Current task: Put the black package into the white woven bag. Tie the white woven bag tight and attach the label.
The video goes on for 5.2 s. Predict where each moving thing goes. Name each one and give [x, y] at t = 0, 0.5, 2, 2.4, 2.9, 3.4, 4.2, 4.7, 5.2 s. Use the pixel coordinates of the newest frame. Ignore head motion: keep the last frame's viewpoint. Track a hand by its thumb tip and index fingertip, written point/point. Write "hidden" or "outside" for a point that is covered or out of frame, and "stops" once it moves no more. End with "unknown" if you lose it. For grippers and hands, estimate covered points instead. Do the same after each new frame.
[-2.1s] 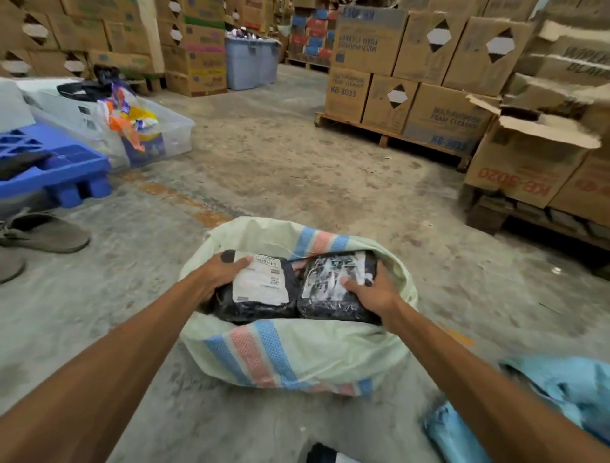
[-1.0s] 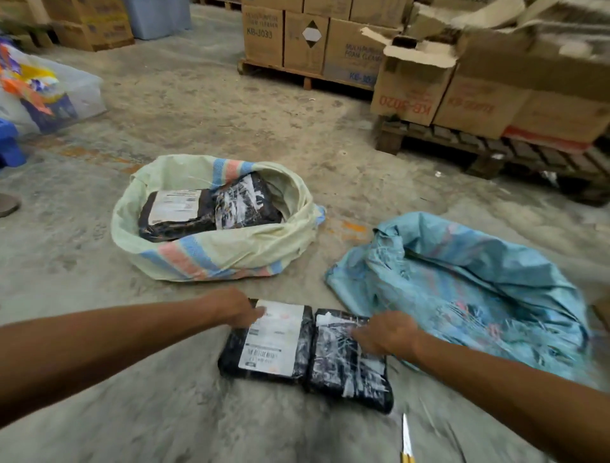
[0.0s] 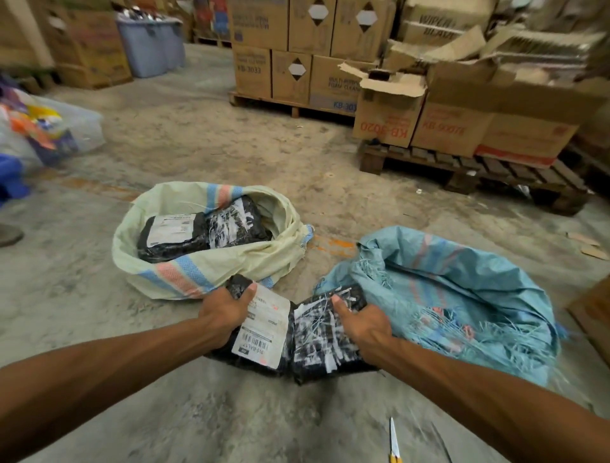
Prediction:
white woven bag with stripes: [217, 263] [217, 263] [217, 263] [215, 271] [219, 274] [203, 235] [199, 221] [177, 187] [187, 212]
black double package with label: [291, 332] [202, 175] [192, 210] stops
left hand: [254, 283]/[243, 307] [117, 123]/[127, 149] [120, 204]/[120, 219] [138, 251]/[152, 259] [148, 262]/[155, 270] [105, 225]/[103, 229] [101, 232]/[110, 237] [72, 151]/[63, 143] [88, 175]/[89, 185]
right hand: [334, 293]/[351, 320] [280, 134]/[277, 173] [252, 182]/[253, 199] [286, 234]/[286, 249] [271, 241]/[280, 252] [277, 211]/[287, 226] [261, 172]/[263, 173] [228, 119]/[232, 99] [239, 166]/[259, 174]

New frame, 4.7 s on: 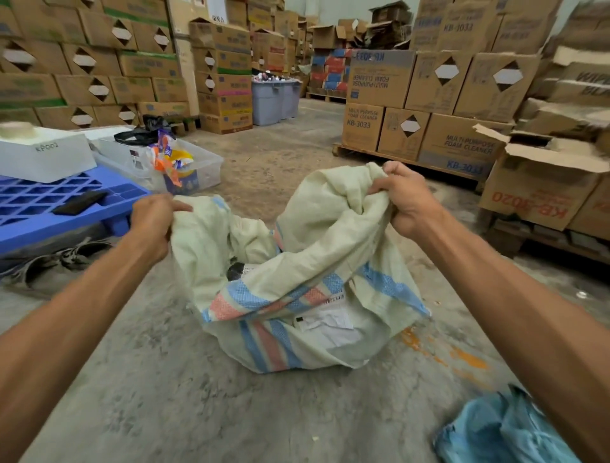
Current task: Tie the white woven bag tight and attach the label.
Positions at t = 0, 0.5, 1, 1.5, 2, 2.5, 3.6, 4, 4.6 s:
white woven bag with stripes: [295, 282] [317, 354] [357, 350] [328, 346] hidden hidden hidden outside [488, 230]
left hand: [194, 215]/[188, 206] [203, 262]/[201, 272] [142, 55]/[145, 32] [71, 103]/[89, 126] unknown
right hand: [368, 197]/[382, 175] [398, 286]/[416, 292] [536, 141]/[516, 140] [501, 141]/[539, 132] unknown

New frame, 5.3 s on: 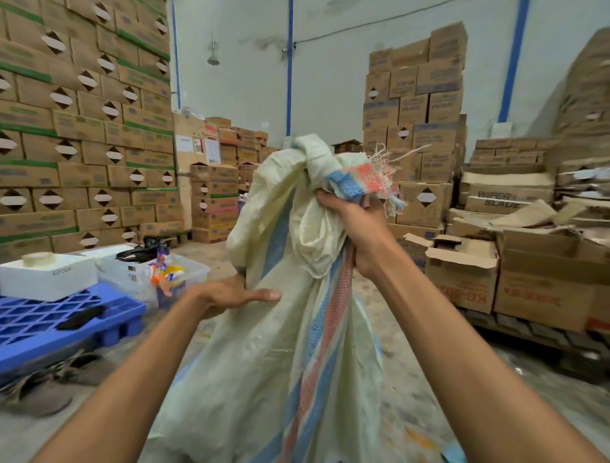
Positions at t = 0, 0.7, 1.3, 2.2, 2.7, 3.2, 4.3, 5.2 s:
white woven bag with stripes: [291, 315] [301, 345] [307, 345] [309, 310] [296, 335] [282, 360] [326, 329] [314, 343]
left hand: [285, 299]/[267, 279] [331, 283]/[316, 259] [332, 281]/[317, 271] [342, 265]/[315, 256] unknown
right hand: [314, 198]/[327, 189] [295, 213]/[348, 229] [337, 243]/[338, 239] [388, 237]/[372, 225] unknown

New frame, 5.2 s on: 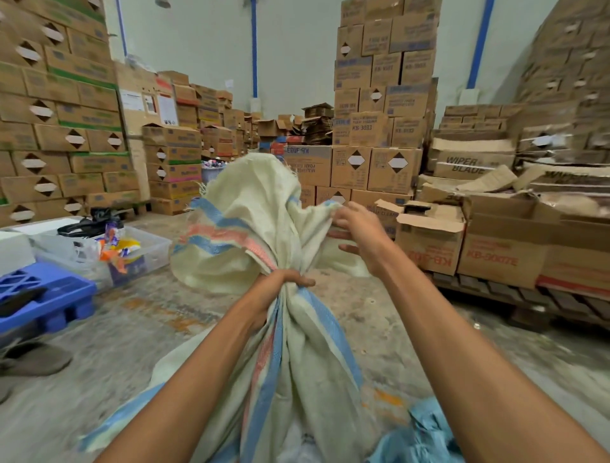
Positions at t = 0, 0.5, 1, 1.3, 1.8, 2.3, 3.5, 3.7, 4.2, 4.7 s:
white woven bag with stripes: [281, 320] [263, 322] [259, 309] [306, 324] [411, 344] [377, 326] [429, 442] outside outside outside
left hand: [308, 285]/[314, 285] [298, 245]/[301, 256] [292, 209]/[293, 219] [336, 194]/[335, 196] [454, 190]/[455, 194] [436, 230]/[418, 233] [528, 415]/[492, 366] [576, 438]/[508, 383] outside outside
right hand: [334, 215]/[336, 205] [221, 341]/[291, 290] [247, 286]/[260, 267] [297, 287]/[307, 272] [405, 302]/[422, 293] [351, 330]/[346, 309] [446, 283]/[474, 290] [569, 380]/[581, 379] outside outside

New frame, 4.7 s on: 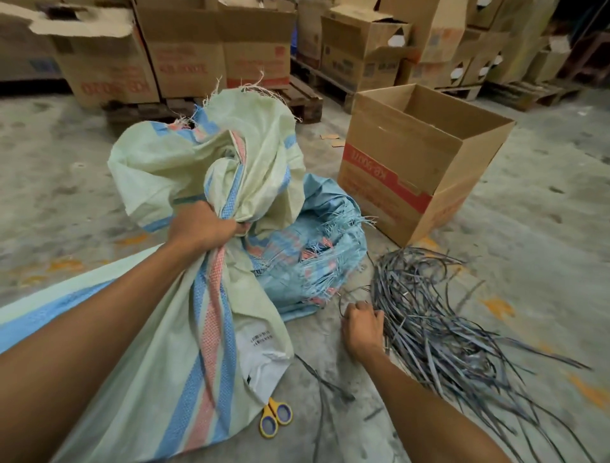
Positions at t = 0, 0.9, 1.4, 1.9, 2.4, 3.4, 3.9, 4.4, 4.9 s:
white woven bag with stripes: [205, 296] outside outside outside outside outside outside outside outside
grey plastic tie string: [345, 304] [182, 192] [75, 172] [111, 166] outside outside outside [18, 205] [65, 183]
left hand: [251, 225]/[222, 226] outside outside outside outside outside outside outside/[2, 206] [41, 177]/[16, 171]
right hand: [349, 319]/[347, 315] [116, 146]/[121, 154] outside [3, 139]/[11, 157] outside outside outside [11, 188]/outside [56, 174]/[35, 183]

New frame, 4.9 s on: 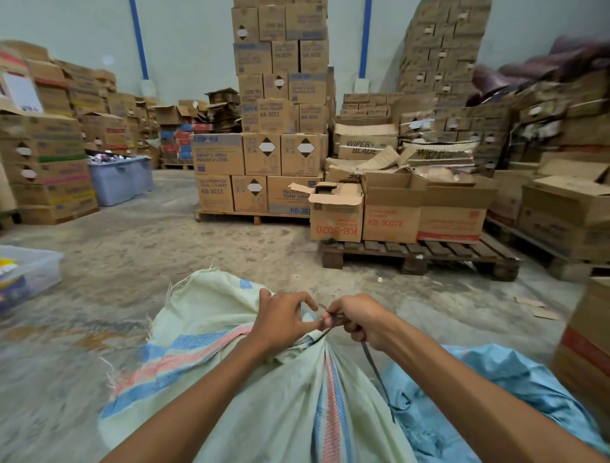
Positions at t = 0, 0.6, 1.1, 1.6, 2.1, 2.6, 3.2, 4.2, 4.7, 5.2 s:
white woven bag with stripes: [281, 387] [294, 389] [285, 399] stops
grey plastic tie string: [337, 321] [343, 330] [335, 331] [341, 325] [328, 327] [317, 333] [309, 327] [317, 324] [328, 326] [326, 333]
left hand: [329, 315]/[313, 304] [328, 320]/[340, 313] [319, 320]/[322, 334] [332, 292]/[316, 322] [308, 300]/[295, 310] [291, 280]/[277, 289] [297, 285]/[276, 288] [308, 278]/[308, 303] [328, 330]/[325, 329] [321, 334]/[324, 335]
right hand: [334, 313]/[327, 319] [344, 325]/[338, 330] [332, 321]/[339, 333] [340, 312]/[336, 322] [349, 323]/[346, 332] [330, 310]/[325, 320] [313, 317]/[303, 316] [316, 319]/[345, 315] [326, 315]/[354, 309] [337, 324]/[334, 326]

